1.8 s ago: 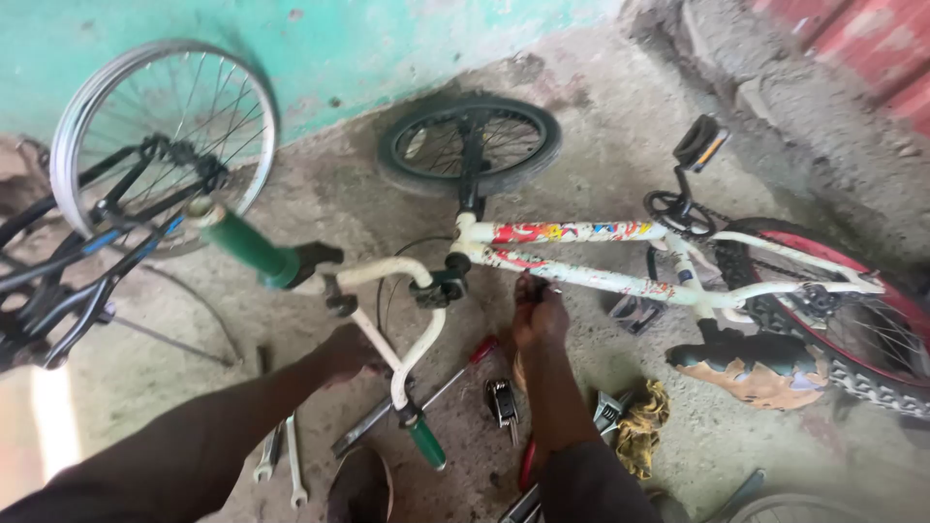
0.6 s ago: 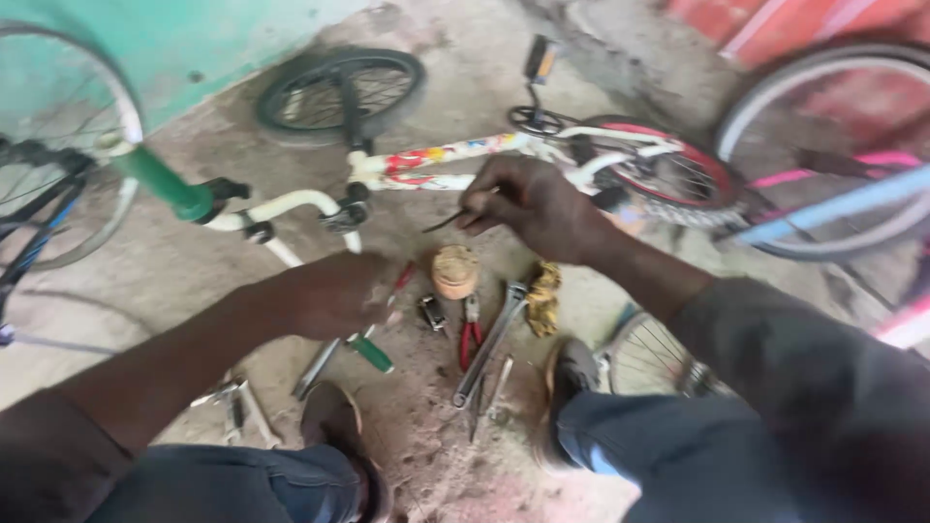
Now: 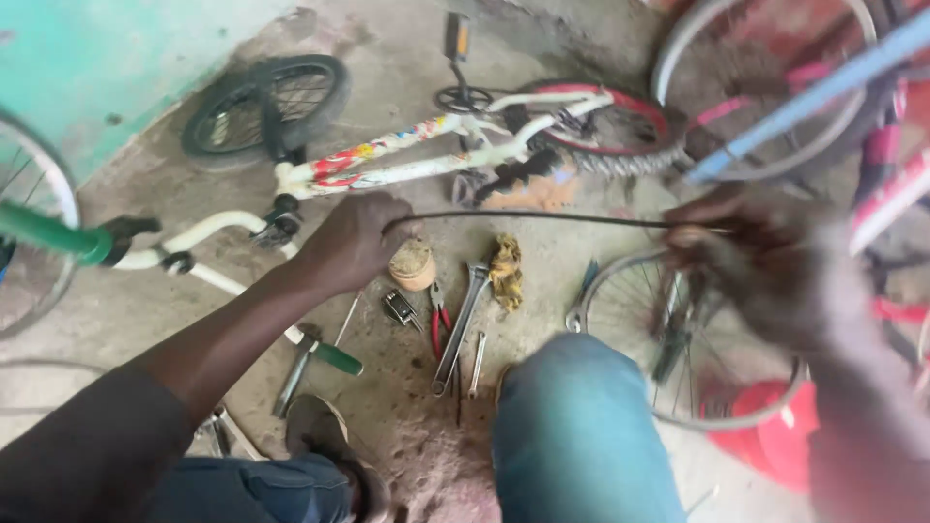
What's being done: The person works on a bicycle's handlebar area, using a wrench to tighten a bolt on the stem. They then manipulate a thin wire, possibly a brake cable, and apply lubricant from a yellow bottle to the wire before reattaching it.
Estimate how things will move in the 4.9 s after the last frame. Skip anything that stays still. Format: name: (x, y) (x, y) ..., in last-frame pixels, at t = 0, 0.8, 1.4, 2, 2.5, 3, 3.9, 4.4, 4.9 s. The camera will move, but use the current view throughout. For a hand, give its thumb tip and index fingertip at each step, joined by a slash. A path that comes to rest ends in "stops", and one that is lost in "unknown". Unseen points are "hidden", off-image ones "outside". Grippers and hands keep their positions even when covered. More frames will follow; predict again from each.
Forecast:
long black cable housing: (538, 215) (604, 401) (585, 224) (366, 243) (367, 151) (332, 123) (274, 202) (348, 206) (335, 252)
left hand: (412, 229)/(397, 238) (629, 400)/(617, 386) (562, 228)/(551, 233) (358, 235)/(336, 250) (321, 169)/(321, 197) (317, 189)/(357, 207) (194, 246)/(221, 272) (237, 337)/(241, 328) (294, 291)/(304, 284)
right hand: (684, 245)/(678, 222) outside (659, 265)/(670, 251) (604, 337)/(603, 353) (420, 164)/(431, 163) (405, 128)/(380, 127) (366, 181)/(377, 203) (465, 215)/(455, 220) (390, 216)/(383, 218)

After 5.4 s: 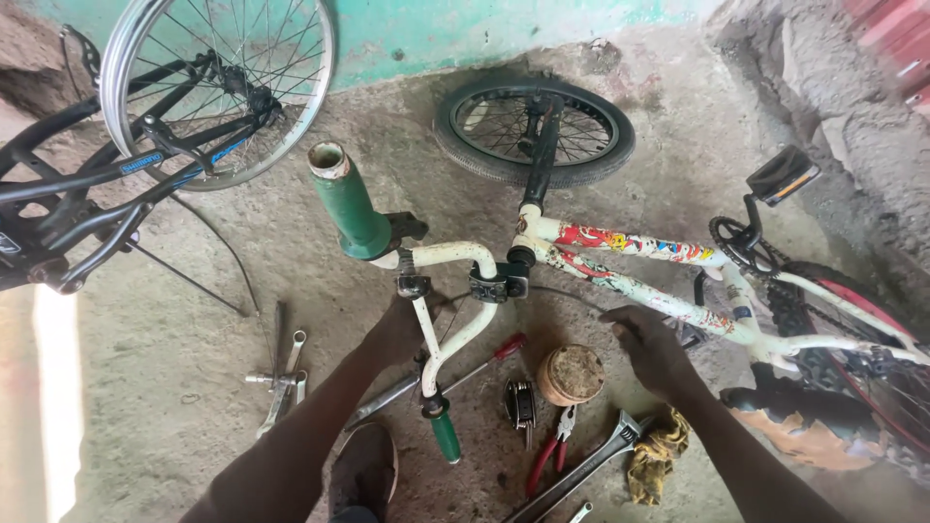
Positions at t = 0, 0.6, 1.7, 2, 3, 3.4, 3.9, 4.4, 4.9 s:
long black cable housing: (530, 288) (464, 287) (514, 282) (494, 276) (478, 244) (489, 255) (496, 255) (449, 207) (432, 220)
left hand: (440, 304)/(451, 303) (410, 322)/(411, 318) (414, 345)/(418, 332) (411, 345)/(415, 333) stops
right hand: (614, 327)/(603, 319) (581, 340)/(567, 340) (588, 320)/(590, 320) (580, 307)/(570, 305) (579, 287)/(568, 270) (632, 289)/(622, 269) (636, 276)/(634, 259) (570, 277)/(568, 274) (567, 283)/(563, 280)

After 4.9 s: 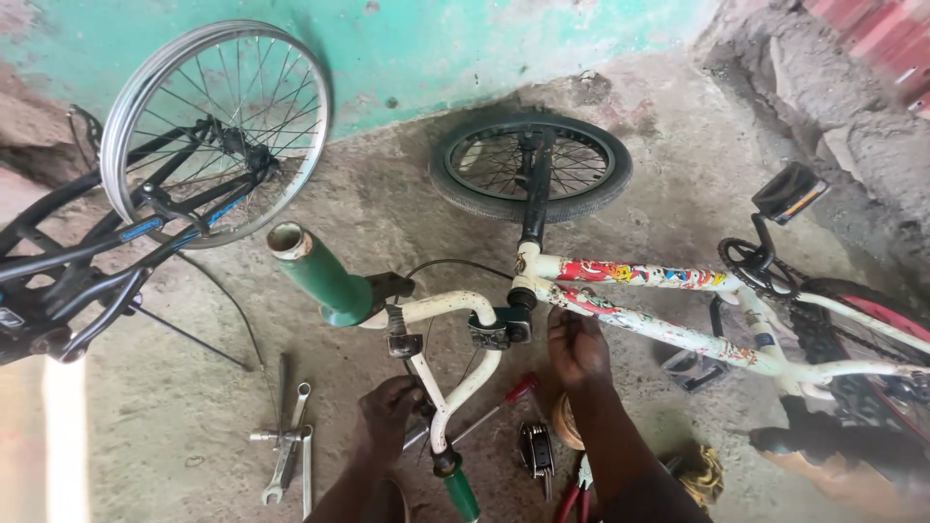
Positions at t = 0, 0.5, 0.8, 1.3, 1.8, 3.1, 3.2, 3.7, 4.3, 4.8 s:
left hand: (418, 398)/(423, 386) (420, 400)/(427, 398) (423, 402)/(425, 405) (422, 407)/(425, 400) (426, 414)/(428, 412) stops
right hand: (581, 313)/(576, 311) (578, 314)/(567, 297) (580, 309)/(574, 299) (574, 318)/(558, 304) (575, 315)/(561, 302) (584, 319)/(588, 317) (586, 318)/(580, 311) (586, 316)/(568, 310) (560, 307)/(552, 304) (568, 298)/(571, 279)

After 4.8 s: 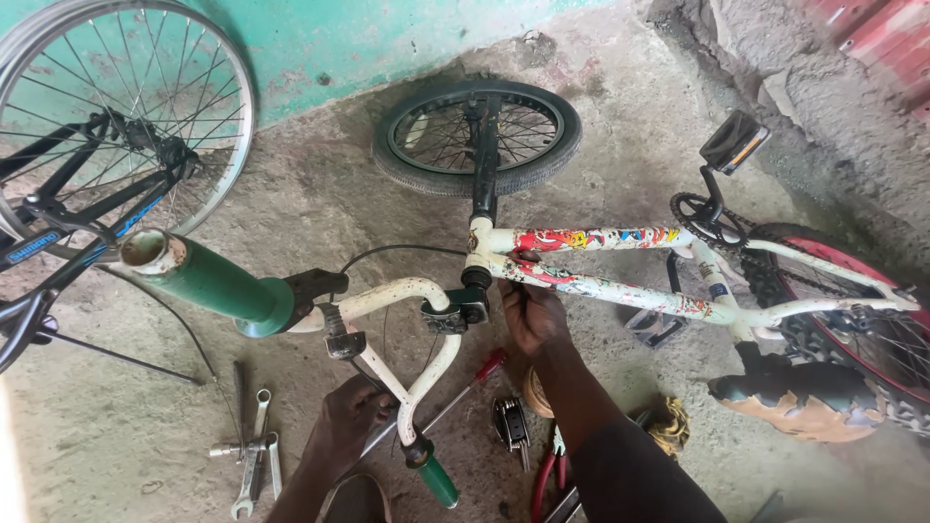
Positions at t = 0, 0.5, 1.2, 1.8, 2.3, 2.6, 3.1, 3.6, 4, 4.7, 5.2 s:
long black cable housing: (378, 248) (381, 247) (376, 245) (380, 241) (410, 347) (374, 376) (170, 327) hidden hidden hidden hidden
thin steel brake wire: hidden hidden hidden hidden hidden hidden hidden hidden (388, 473) (435, 491) outside
left hand: (386, 399)/(388, 405) (386, 398)/(391, 400) (380, 398)/(380, 401) (341, 366)/(357, 369) (355, 371)/(362, 362) (357, 388)/(361, 385) outside unknown
right hand: (523, 274)/(526, 254) (525, 287)/(524, 265) (528, 288)/(527, 266) (520, 298)/(502, 290) (430, 381)/(420, 370) (417, 364)/(407, 363) (719, 305)/(709, 302) outside (410, 515)/(395, 499) (299, 500)/(276, 473) (710, 517)/(672, 515)

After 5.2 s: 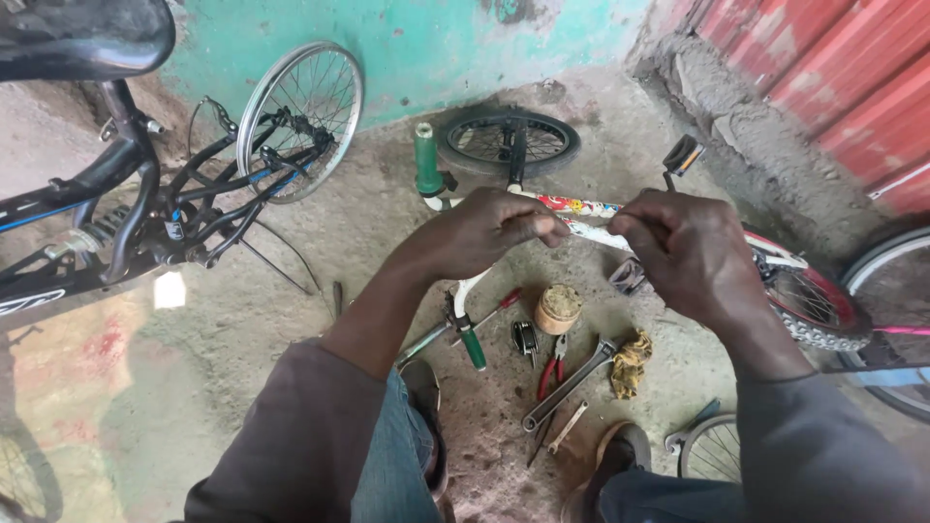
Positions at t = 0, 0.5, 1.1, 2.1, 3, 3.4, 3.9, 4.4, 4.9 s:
long black cable housing: hidden (390, 256) (314, 310) hidden hidden hidden hidden (411, 367) (465, 335)
thin steel brake wire: (589, 221) (573, 250) (556, 259) (548, 252) (588, 240) (563, 247) (575, 260) (611, 249) (713, 216)
left hand: (543, 225)/(549, 242) (531, 265)/(526, 253) (451, 283)/(458, 286) (435, 293)/(431, 292) (436, 296)/(429, 293) (436, 294)/(434, 292) (386, 229)/(380, 232) (530, 202)/(554, 220) (547, 171)/(537, 175)
right hand: (625, 224)/(614, 231) (624, 239)/(617, 258) (631, 240)/(630, 260) (620, 275)/(620, 280) (697, 221)/(702, 236) (654, 241)/(659, 255) (743, 239)/(750, 245) (697, 267)/(688, 265) (859, 236)/(855, 243)

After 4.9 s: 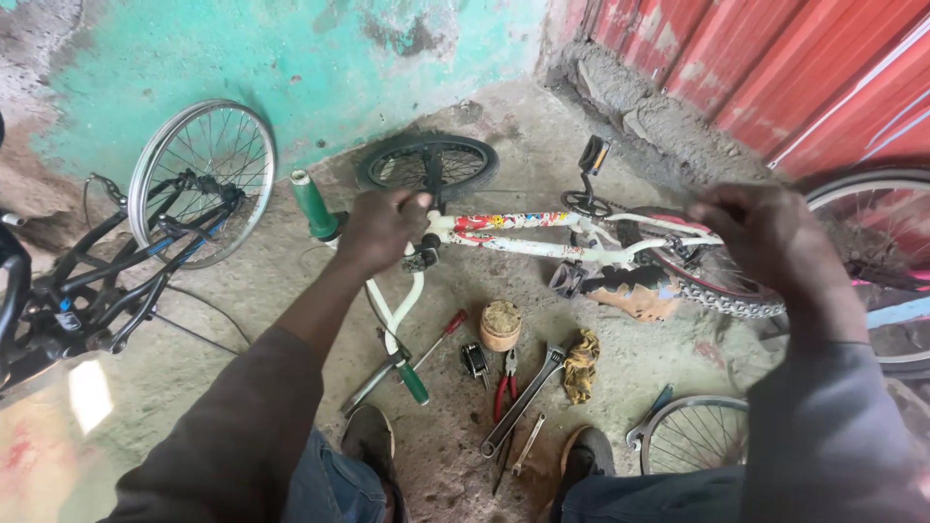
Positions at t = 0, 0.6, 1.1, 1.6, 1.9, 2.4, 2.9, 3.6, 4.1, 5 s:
long black cable housing: (351, 370) (408, 319) (316, 313) (484, 233) (489, 237) (492, 242) (497, 248) (324, 376) (340, 296) (322, 275)
thin steel brake wire: (581, 215) (558, 220) (504, 234) (508, 234) (507, 235) (505, 234) (507, 241) (533, 266) (519, 246) (502, 263)
left hand: (424, 199)/(422, 204) (461, 228)/(482, 218) (486, 240)/(497, 228) (481, 237)/(496, 242) (482, 239)/(496, 245) (485, 242)/(499, 247) (489, 250)/(501, 252) (521, 291)/(521, 301) (477, 279)/(505, 251) (477, 260)/(480, 263)
right hand: (695, 212)/(698, 219) (639, 164)/(638, 185) (518, 237)/(523, 233) (524, 232)/(529, 236) (522, 238)/(524, 238) (519, 235)/(522, 237) (520, 242)/(523, 242) (543, 270)/(544, 264) (534, 259)/(537, 260) (525, 242)/(524, 246)

